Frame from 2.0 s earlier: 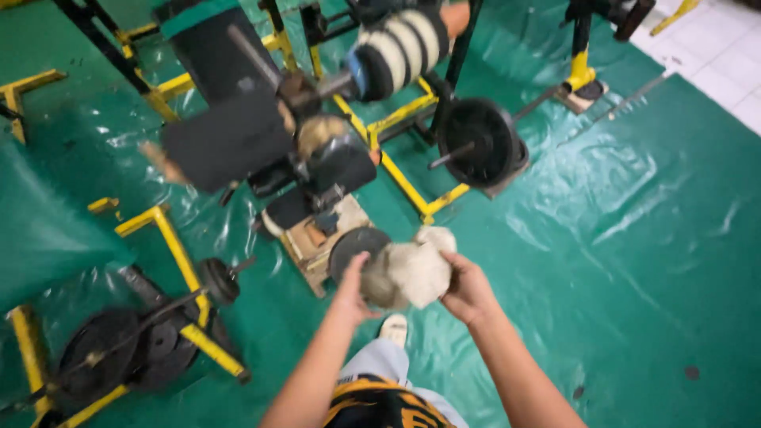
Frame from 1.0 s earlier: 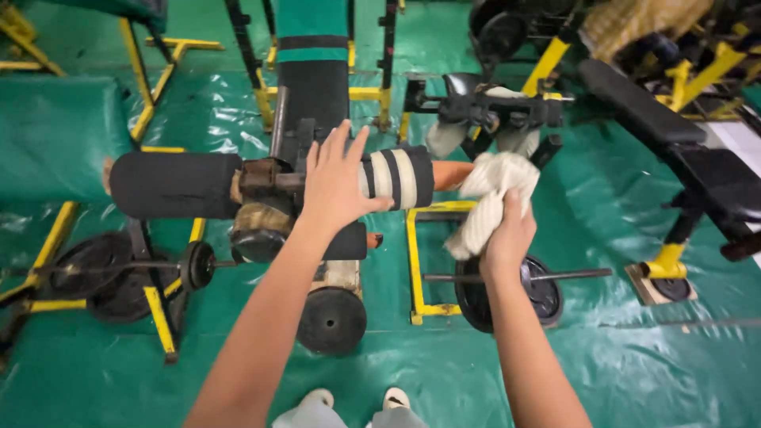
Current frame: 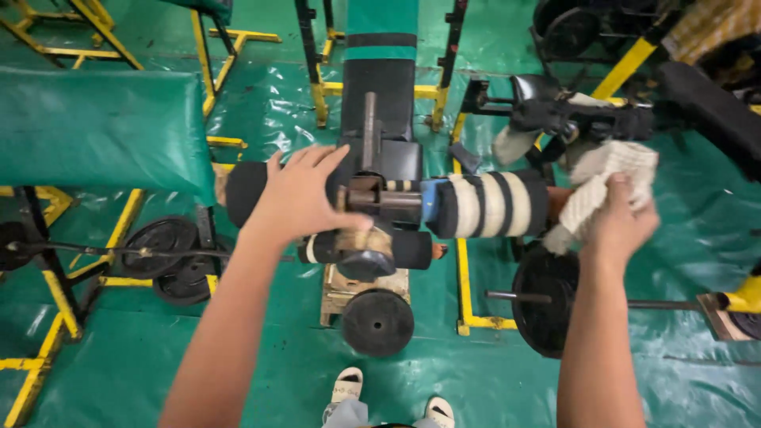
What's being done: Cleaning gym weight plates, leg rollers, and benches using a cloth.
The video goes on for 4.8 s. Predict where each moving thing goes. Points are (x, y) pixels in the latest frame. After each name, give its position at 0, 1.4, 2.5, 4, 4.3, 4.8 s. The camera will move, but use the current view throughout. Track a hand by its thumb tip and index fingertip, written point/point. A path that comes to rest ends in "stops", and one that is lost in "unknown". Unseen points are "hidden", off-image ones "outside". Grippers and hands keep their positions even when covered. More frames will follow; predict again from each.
off-white cleaning cloth: (604, 188) (374, 203) (408, 289) (381, 406) (372, 395) (372, 336)
left hand: (365, 230)/(341, 148) (254, 173)/(244, 157) (352, 248)/(374, 256) (278, 419)/(284, 423) (308, 381)/(312, 384) (359, 328)/(357, 324)
right hand: (616, 176)/(618, 167) (368, 207)/(383, 184) (402, 297)/(421, 279) (392, 393)/(392, 395) (370, 378)/(376, 368) (374, 335)/(379, 311)

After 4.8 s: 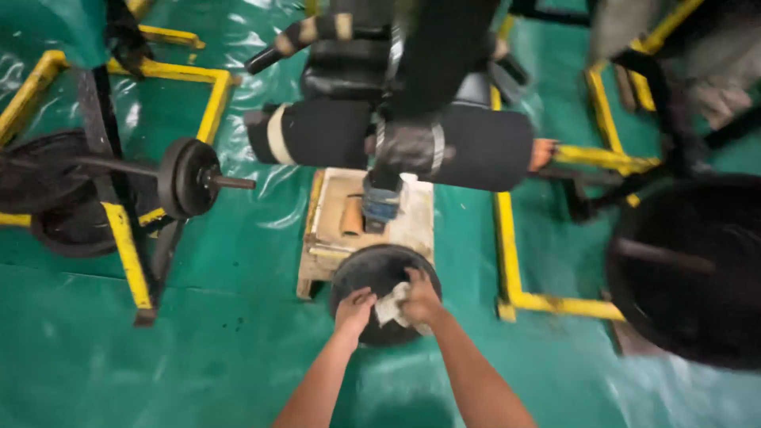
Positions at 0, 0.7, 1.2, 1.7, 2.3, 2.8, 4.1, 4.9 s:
off-white cleaning cloth: (395, 306) (381, 268) (387, 323) (449, 350) (369, 334) (388, 345) (425, 356) (470, 356)
small black weight plate: (384, 292) (372, 300) (366, 328) (389, 343) (388, 351) (389, 346) (411, 323) (422, 358)
left hand: (374, 291)/(371, 286) (338, 315)/(339, 313) (332, 300)/(360, 302) (373, 327)/(382, 331) (346, 340)/(354, 337) (373, 322)/(370, 320) (387, 298)/(380, 284) (363, 318)/(358, 317)
right hand: (398, 303)/(406, 267) (387, 260)/(386, 240) (396, 318)/(393, 299) (446, 348)/(428, 334) (367, 352)/(362, 331) (395, 367)/(392, 347) (432, 381)/(434, 343) (461, 356)/(454, 355)

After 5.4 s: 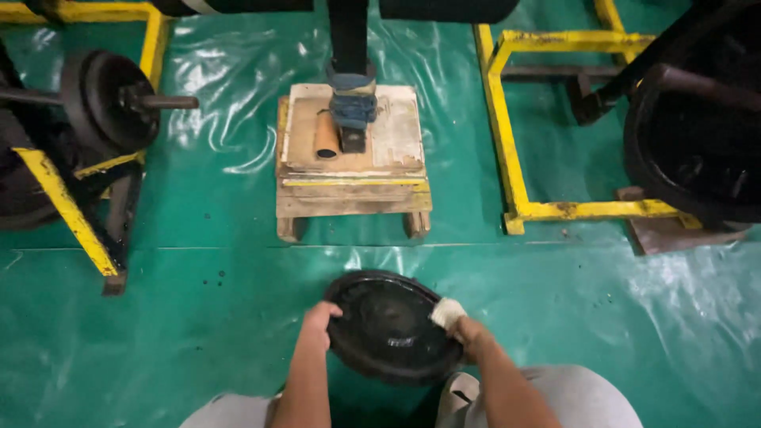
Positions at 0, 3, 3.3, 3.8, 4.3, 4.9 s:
off-white cleaning cloth: (447, 314) hidden outside outside (451, 368) (430, 343)
small black weight plate: (390, 326) hidden hidden outside (392, 354) (387, 322)

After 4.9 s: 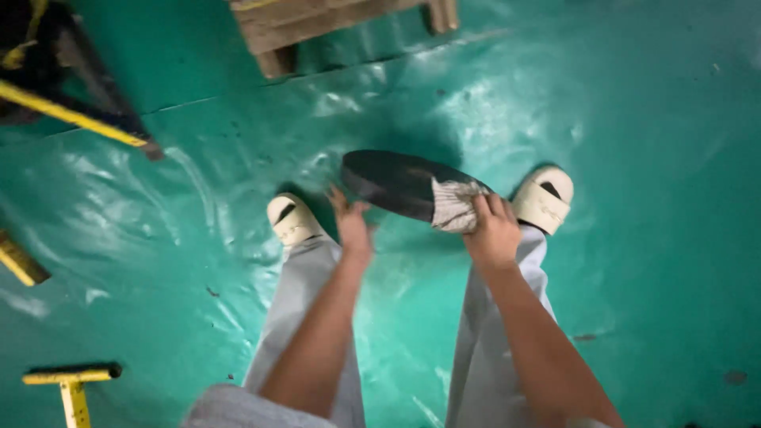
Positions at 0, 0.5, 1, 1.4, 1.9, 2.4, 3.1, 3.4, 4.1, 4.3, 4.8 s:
off-white cleaning cloth: (457, 206) (387, 219) (469, 246) (461, 232) (456, 227) (450, 155) (406, 44) (479, 110) (521, 206) (560, 244) outside
small black weight plate: (410, 188) (394, 185) (407, 201) (408, 193) (403, 191) (386, 142) (345, 34) (351, 22) (329, 36) stops
left hand: (366, 203)/(347, 180) (353, 190)/(353, 191) (381, 194)/(372, 197) (382, 185)/(375, 189) (380, 180)/(376, 187) (347, 135)/(353, 140) (283, 22)/(294, 34) outside/(272, 11) (361, 120)/(374, 111) (458, 174)/(476, 154) (354, 426)/(362, 393)
right hand: (465, 224)/(471, 198) (402, 249)/(403, 216) (457, 250)/(460, 235) (453, 223)/(442, 218) (445, 211)/(435, 203) (428, 141)/(415, 138) (391, 53)/(387, 42) (464, 116)/(462, 102) (532, 239)/(524, 210) (564, 284)/(547, 238) outside

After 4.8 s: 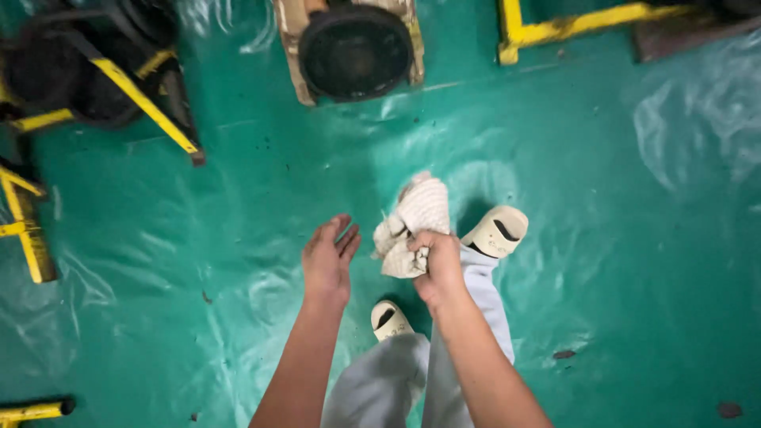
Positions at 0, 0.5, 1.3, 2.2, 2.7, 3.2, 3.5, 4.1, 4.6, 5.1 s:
off-white cleaning cloth: (413, 225) (514, 402) hidden hidden hidden hidden hidden hidden hidden hidden
left hand: (334, 218)/(341, 212) (420, 315)/(423, 283) unknown
right hand: (415, 238)/(413, 215) outside/(521, 318) unknown

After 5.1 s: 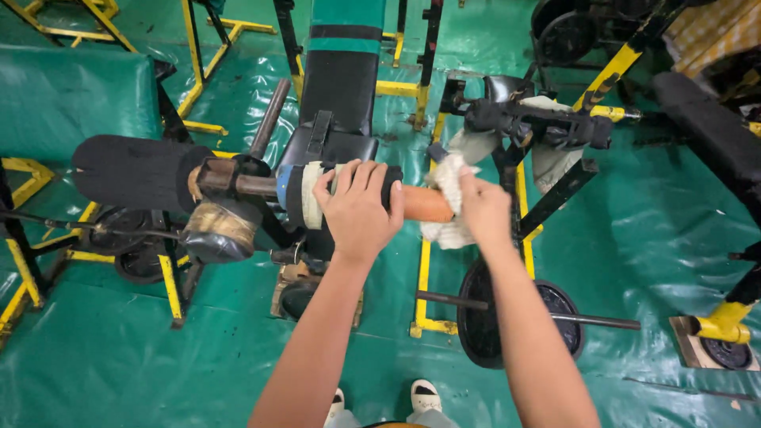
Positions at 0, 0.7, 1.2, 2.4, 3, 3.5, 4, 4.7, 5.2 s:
off-white cleaning cloth: (452, 200) (452, 221) (446, 226) (436, 169) (490, 240) (492, 326) (532, 307) (516, 326) (562, 276)
left hand: (395, 185)/(383, 169) (394, 183)/(381, 168) (394, 185)/(381, 167) (395, 187)/(383, 169) (396, 197)/(380, 167) (493, 295)/(479, 265) (462, 300)/(453, 286) (455, 291)/(459, 284) (429, 255)/(412, 222)
right hand: (462, 176)/(464, 191) (472, 197)/(455, 197) (454, 218)/(452, 210) (438, 180)/(461, 142) (514, 213)/(513, 217) (502, 274)/(508, 264) (558, 301)/(570, 287) (564, 299)/(548, 284) (643, 277)/(602, 246)

